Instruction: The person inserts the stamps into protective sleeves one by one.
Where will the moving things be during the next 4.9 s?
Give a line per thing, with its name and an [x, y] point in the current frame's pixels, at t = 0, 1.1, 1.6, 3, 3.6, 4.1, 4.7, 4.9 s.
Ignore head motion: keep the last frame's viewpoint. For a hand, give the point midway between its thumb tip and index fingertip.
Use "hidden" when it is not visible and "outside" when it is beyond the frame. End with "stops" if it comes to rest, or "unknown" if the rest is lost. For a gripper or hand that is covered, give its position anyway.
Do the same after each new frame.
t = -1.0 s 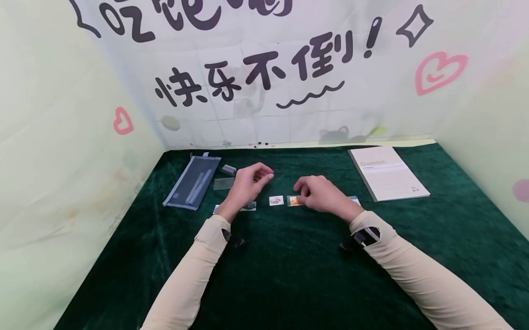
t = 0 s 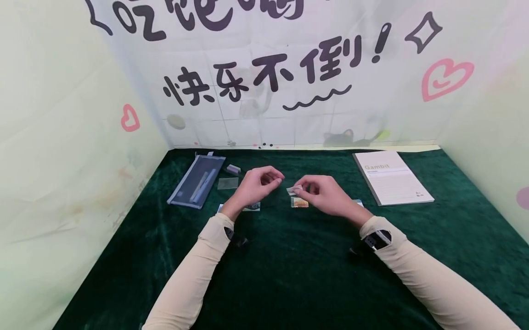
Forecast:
white stamp with red picture: [294, 191] [307, 180] [306, 178] [304, 181] [303, 185] [305, 179] stops
left hand: [283, 180] [293, 182] stops
right hand: [295, 192] [311, 183] [310, 180] [309, 188] [307, 191] [309, 186] stops

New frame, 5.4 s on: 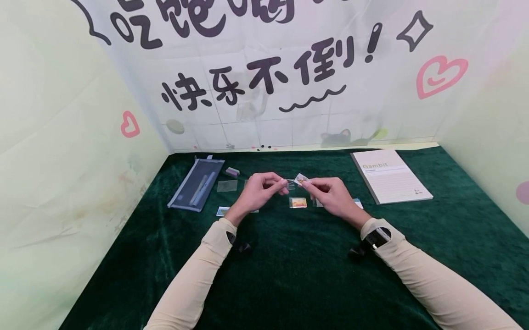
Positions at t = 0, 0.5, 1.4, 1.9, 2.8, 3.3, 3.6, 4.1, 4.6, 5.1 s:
white stamp with red picture: [302, 180] [298, 186] [297, 189] [296, 188] [295, 191] [295, 191] stops
clear plastic sleeve: [292, 185] [292, 185] [294, 188] [295, 188] [294, 191] [294, 191] stops
right hand: [304, 184] [302, 191] [302, 195] [304, 188] [302, 191] [301, 191] [301, 193] [300, 196] [299, 198] [300, 192]

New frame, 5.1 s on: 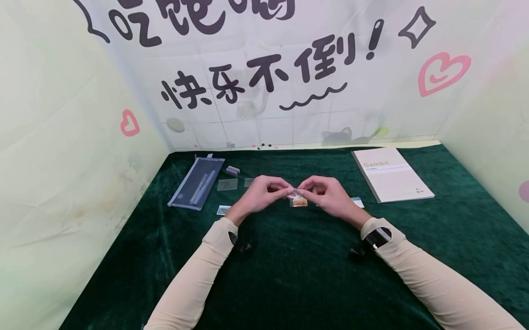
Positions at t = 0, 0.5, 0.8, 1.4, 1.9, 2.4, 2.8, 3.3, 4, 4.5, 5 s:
white stamp with red picture: [295, 194] [290, 197] [288, 199] [278, 199] hidden hidden hidden [280, 201] stops
clear plastic sleeve: [295, 194] [289, 197] [287, 199] [276, 199] hidden hidden hidden [279, 201] stops
dark blue and white stamp: hidden [250, 207] [250, 207] [250, 207] [250, 207] [250, 207] [247, 205] [266, 184] [303, 178] [303, 182] [302, 183]
clear plastic sleeve: [249, 182] [249, 182] [249, 182] [249, 182] [249, 182] [251, 180] [253, 179] [263, 175] [277, 179] [289, 183] [292, 185]
left hand: [293, 191] [258, 173] [256, 178] [252, 178] [252, 180] [253, 180] [252, 179] [264, 177] [285, 184] stops
right hand: [300, 191] [296, 195] [293, 197] [280, 197] [265, 198] [253, 208] [252, 206] [270, 183] [307, 184] stops

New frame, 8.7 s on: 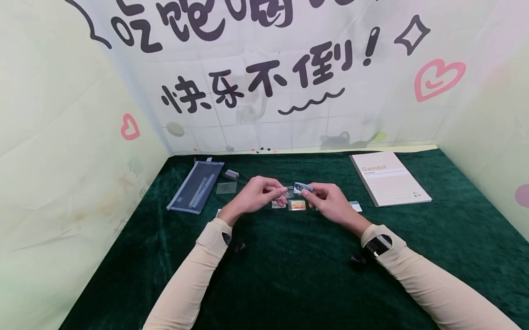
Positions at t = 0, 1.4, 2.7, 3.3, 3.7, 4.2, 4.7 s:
dark blue and white stamp: [303, 188] [300, 192] [300, 195] [300, 195] [298, 195] stops

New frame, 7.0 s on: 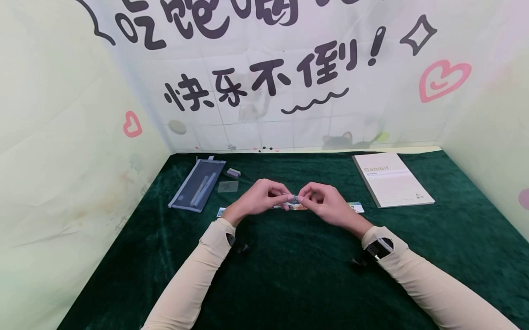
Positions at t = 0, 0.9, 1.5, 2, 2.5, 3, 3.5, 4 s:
dark blue and white stamp: [295, 199] [262, 199] [254, 202] [257, 201] [260, 200] [260, 200] hidden hidden
clear plastic sleeve: [295, 199] [261, 199] [252, 202] [256, 201] [260, 200] [260, 200] hidden hidden
blue-green stamp with white border: [221, 213] [221, 213] [221, 213] [221, 213] [223, 211] [224, 212] [250, 204] [294, 204]
clear plastic sleeve: [228, 187] [228, 187] [228, 187] [228, 187] [230, 185] [231, 182] [249, 183] [279, 194]
left hand: [293, 199] [248, 180] [228, 183] [227, 184] [226, 184] [227, 182] [246, 184] [274, 195]
right hand: [299, 199] [268, 198] [258, 199] [238, 208] [227, 216] [228, 217] [253, 215] [294, 211]

